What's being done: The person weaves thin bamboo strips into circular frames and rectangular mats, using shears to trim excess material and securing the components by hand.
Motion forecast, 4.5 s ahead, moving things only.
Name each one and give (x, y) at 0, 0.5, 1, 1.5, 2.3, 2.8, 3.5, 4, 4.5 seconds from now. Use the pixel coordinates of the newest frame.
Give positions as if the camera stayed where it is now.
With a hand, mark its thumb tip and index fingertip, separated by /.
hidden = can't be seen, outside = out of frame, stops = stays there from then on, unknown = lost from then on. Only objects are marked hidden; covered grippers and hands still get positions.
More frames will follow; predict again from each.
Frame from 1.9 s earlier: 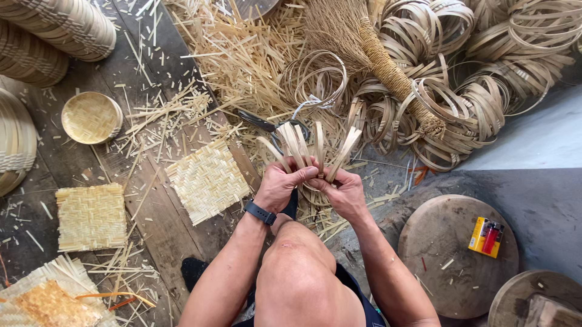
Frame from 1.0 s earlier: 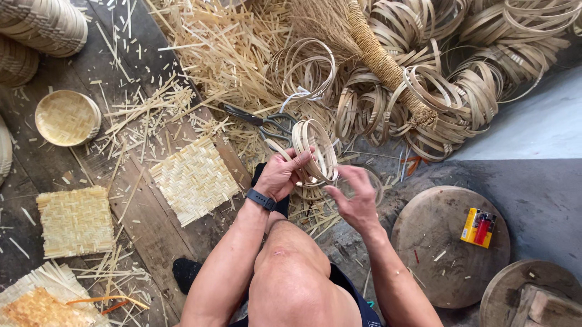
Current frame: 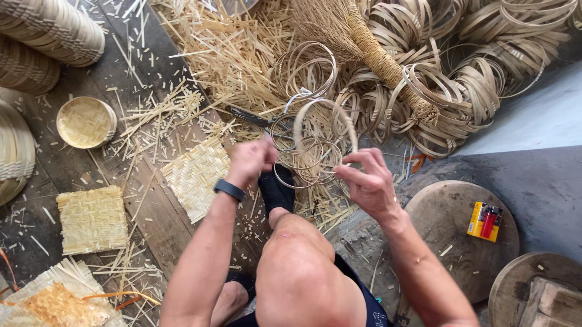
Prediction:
bamboo ring: (326, 136) (245, 170) (228, 192) (224, 189) (193, 177) (197, 158) (189, 192) (176, 180) (198, 181)
bamboo ring: (354, 174) (354, 174) (354, 174) (354, 174) (335, 163) hidden hidden hidden hidden
left hand: (272, 136)/(277, 154) (208, 152)/(215, 144) (164, 156)/(184, 185) (174, 157)/(195, 178) (140, 173)/(160, 177) (129, 179)/(149, 181) (146, 174)/(150, 187) (141, 183)/(142, 188) (181, 194)/(174, 194)
right hand: (338, 170)/(334, 166) (245, 140)/(246, 128) (199, 172)/(193, 168) (202, 171)/(199, 158) (360, 176)/(357, 167) (222, 129)/(220, 140) (179, 149)/(209, 163) (196, 162)/(199, 158) (212, 163)/(214, 158)

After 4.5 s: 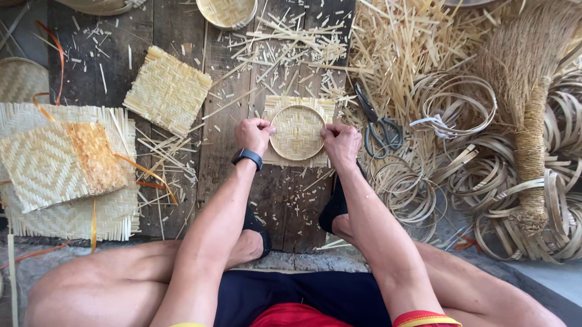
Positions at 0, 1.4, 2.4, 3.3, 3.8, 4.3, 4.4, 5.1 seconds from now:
bamboo ring: (297, 133) (306, 139) (317, 140) (316, 137) (314, 136) hidden hidden hidden
woven bamboo mat piece: (297, 132) (297, 132) (311, 135) (308, 137) (305, 136) (301, 139) stops
left hand: (272, 129)/(267, 124) (283, 131)/(277, 126) (324, 112)/(324, 108) (324, 106)/(321, 105) (325, 106)/(321, 107) (314, 105)/(316, 101) (309, 104)/(307, 89) (290, 113)/(285, 118)
right hand: (324, 129)/(328, 126) (335, 137)/(338, 135) (305, 161)/(308, 169) (342, 121)/(343, 134) (333, 118)/(336, 118) (329, 97)/(332, 102) (321, 93)/(324, 100) (305, 100)/(318, 105)

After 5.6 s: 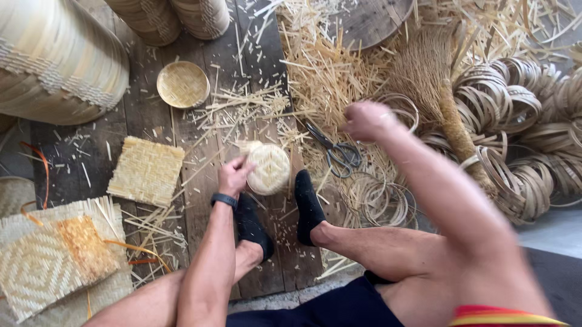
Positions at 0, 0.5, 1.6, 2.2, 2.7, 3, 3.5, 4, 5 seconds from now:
woven bamboo mat piece: (268, 169) (273, 165) (277, 155) (277, 157) stops
metal shears: (333, 150) (335, 148) (316, 163) (320, 162) (322, 162) (316, 161) (321, 163) stops
left hand: (255, 164)/(248, 154) (271, 190)/(274, 185) (291, 166)/(267, 143) (286, 173)/(276, 144) (287, 171)/(283, 149) (290, 172)/(285, 150) (286, 169)/(271, 145) (281, 176)/(281, 149) (286, 175)/(279, 149)
right hand: (340, 129)/(352, 128) (334, 180)/(339, 179) (317, 166)/(332, 152) (327, 155)/(336, 148) (329, 154)/(337, 148) (320, 162)/(335, 147) (321, 163)/(338, 151) (327, 160)/(336, 155) (328, 161)/(340, 152)

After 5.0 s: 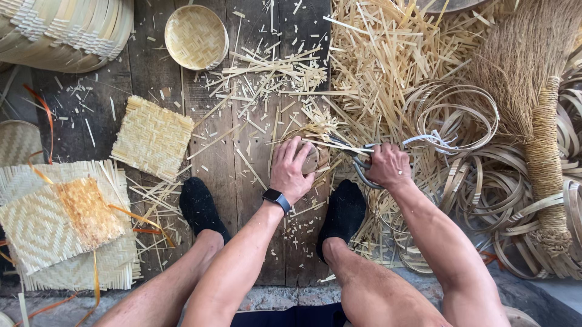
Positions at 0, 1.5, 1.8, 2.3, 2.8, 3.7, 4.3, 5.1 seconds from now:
woven bamboo mat piece: (301, 156) (300, 159) (300, 159) (299, 161) (301, 162) (299, 164) (311, 169) (297, 175)
metal shears: (355, 153) (353, 159) (342, 157) (345, 155) (347, 156) (370, 147) (365, 150) (365, 150)
round wooden block: (306, 159) (303, 160) (305, 159) (306, 163) (306, 165) (300, 166) (309, 181) (299, 173)
left hand: (310, 175)/(308, 145) (310, 174)/(303, 140) (314, 173)/(311, 143) (312, 176)/(308, 142) (299, 182)/(317, 154) (296, 149)/(280, 129) (310, 159)/(311, 153) (274, 181)/(281, 176)
right hand: (363, 161)/(380, 151) (361, 168)/(376, 157) (347, 166)/(368, 151) (351, 166)/(368, 151) (352, 171)/(371, 153) (366, 161)/(385, 159) (327, 166)/(330, 163) (319, 171)/(323, 174)

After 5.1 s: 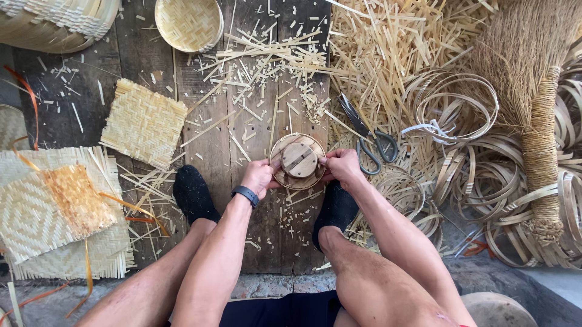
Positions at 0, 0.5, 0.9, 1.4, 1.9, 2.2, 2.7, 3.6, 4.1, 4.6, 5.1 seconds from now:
woven bamboo mat piece: (297, 162) (295, 163) (290, 161) (305, 147) (312, 136) (285, 144) (249, 146) (283, 162) (287, 159) stops
round wooden block: (299, 159) (297, 161) (295, 161) (311, 156) (314, 143) (317, 151) (301, 155) stops
left hand: (274, 167)/(281, 162) (278, 173)/(284, 169) (272, 165)/(273, 158) (291, 155)/(293, 140) (294, 125)/(298, 118) (259, 124)/(270, 123) (215, 124)/(231, 130) (259, 140)/(265, 138) (257, 152)/(256, 148) (256, 157)/(253, 155) (249, 154)/(247, 154)
right hand: (320, 158)/(324, 161) (315, 166)/(319, 170) (313, 166)/(317, 167) (294, 170)/(323, 143) (295, 154)/(325, 137) (307, 165)/(323, 145) (302, 177)/(317, 146) (312, 160)/(312, 157) (314, 160)/(314, 158) stops

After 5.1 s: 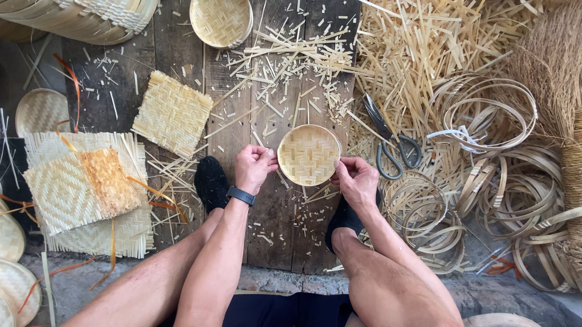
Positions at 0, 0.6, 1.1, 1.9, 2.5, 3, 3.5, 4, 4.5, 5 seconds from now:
woven bamboo mat piece: (309, 155) (312, 153) (305, 141) outside (217, 17) stops
square woven bamboo mat: (173, 114) (173, 114) (173, 114) (173, 114) (173, 114) (181, 112) (181, 114) (262, 97) (319, 153) (320, 152)
left hand: (271, 148)/(268, 149) (264, 145)/(262, 142) (320, 170)/(322, 158) (224, 36)/(228, 31) (217, 65)/(192, 35) (201, 142)/(183, 126) (186, 138)/(187, 135) (252, 143)/(253, 136) (290, 161)/(276, 147) (293, 159)/(286, 153)
right hand: (337, 162)/(338, 161) (337, 163)/(338, 164) (346, 166)/(337, 172) (350, 177)/(344, 178) (351, 175)/(346, 177) (354, 178)/(350, 179) (354, 176)/(350, 177) (358, 164)/(347, 166) (340, 167)/(345, 165) (319, 182)/(323, 159)

